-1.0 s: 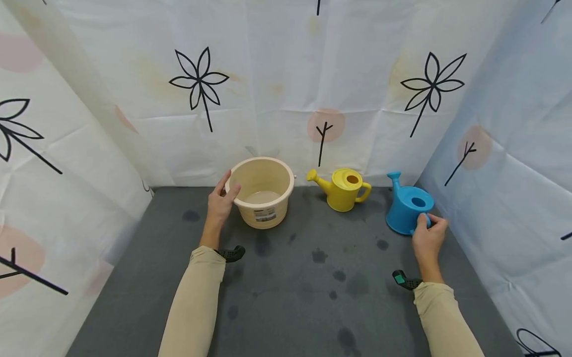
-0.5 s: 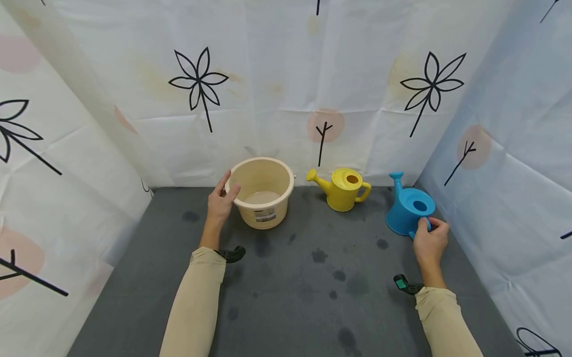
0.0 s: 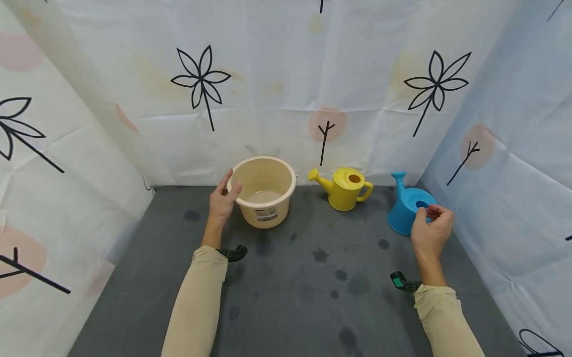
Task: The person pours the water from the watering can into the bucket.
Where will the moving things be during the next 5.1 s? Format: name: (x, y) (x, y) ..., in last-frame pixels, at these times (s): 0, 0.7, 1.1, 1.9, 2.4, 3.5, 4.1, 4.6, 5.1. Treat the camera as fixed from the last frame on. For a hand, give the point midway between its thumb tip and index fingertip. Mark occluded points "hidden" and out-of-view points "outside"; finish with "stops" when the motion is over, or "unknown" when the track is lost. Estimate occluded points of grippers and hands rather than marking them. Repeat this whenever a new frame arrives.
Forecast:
yellow watering can: (346, 189) (346, 189) (346, 189) (344, 190) (341, 191) (351, 195) (349, 192) (336, 194) (330, 192)
right hand: (429, 207) (381, 190) (375, 187) (368, 184) (359, 192) (369, 193) (373, 184) (358, 183) (350, 179)

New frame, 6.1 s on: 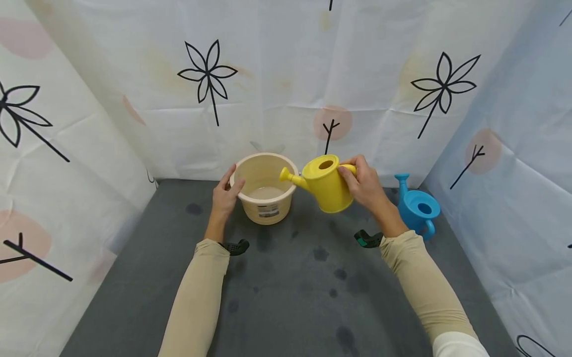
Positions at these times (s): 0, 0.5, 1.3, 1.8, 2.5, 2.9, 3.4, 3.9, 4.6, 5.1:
right hand: (341, 168) (341, 164) (337, 161) (336, 160) (334, 157) (333, 156) (331, 154) stops

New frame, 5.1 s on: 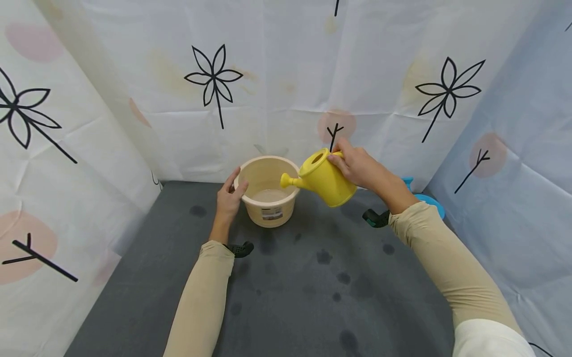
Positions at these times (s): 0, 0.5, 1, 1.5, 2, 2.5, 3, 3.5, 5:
right hand: (332, 157) (332, 156) (328, 157) (324, 155) (323, 155) (322, 154) (321, 153) (319, 152) (316, 150)

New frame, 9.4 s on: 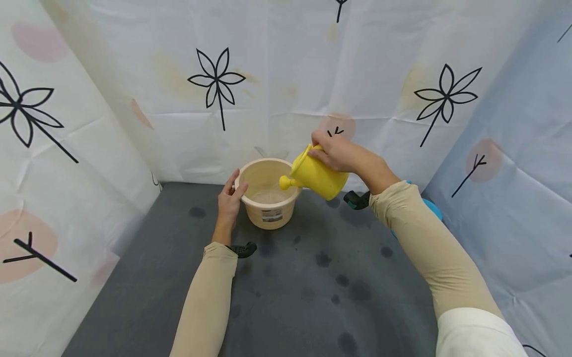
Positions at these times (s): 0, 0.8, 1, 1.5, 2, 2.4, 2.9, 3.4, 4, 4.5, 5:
right hand: (314, 152) (308, 152) (307, 152) (307, 151) (306, 149) stops

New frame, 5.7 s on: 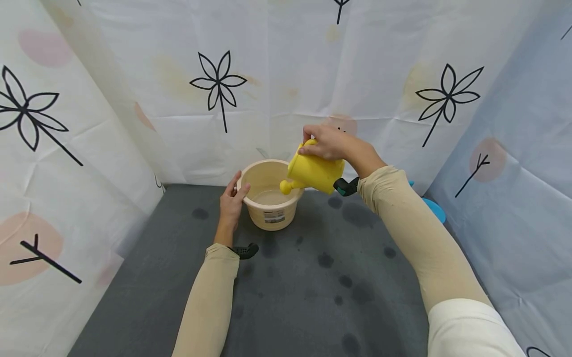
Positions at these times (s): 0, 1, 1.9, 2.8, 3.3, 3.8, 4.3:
yellow watering can: (316, 168) (314, 167) (314, 166) (310, 166) (307, 167) (303, 168) (298, 168)
right hand: (303, 148) (301, 148) (300, 148) (293, 149) (289, 151) (283, 151) (277, 154)

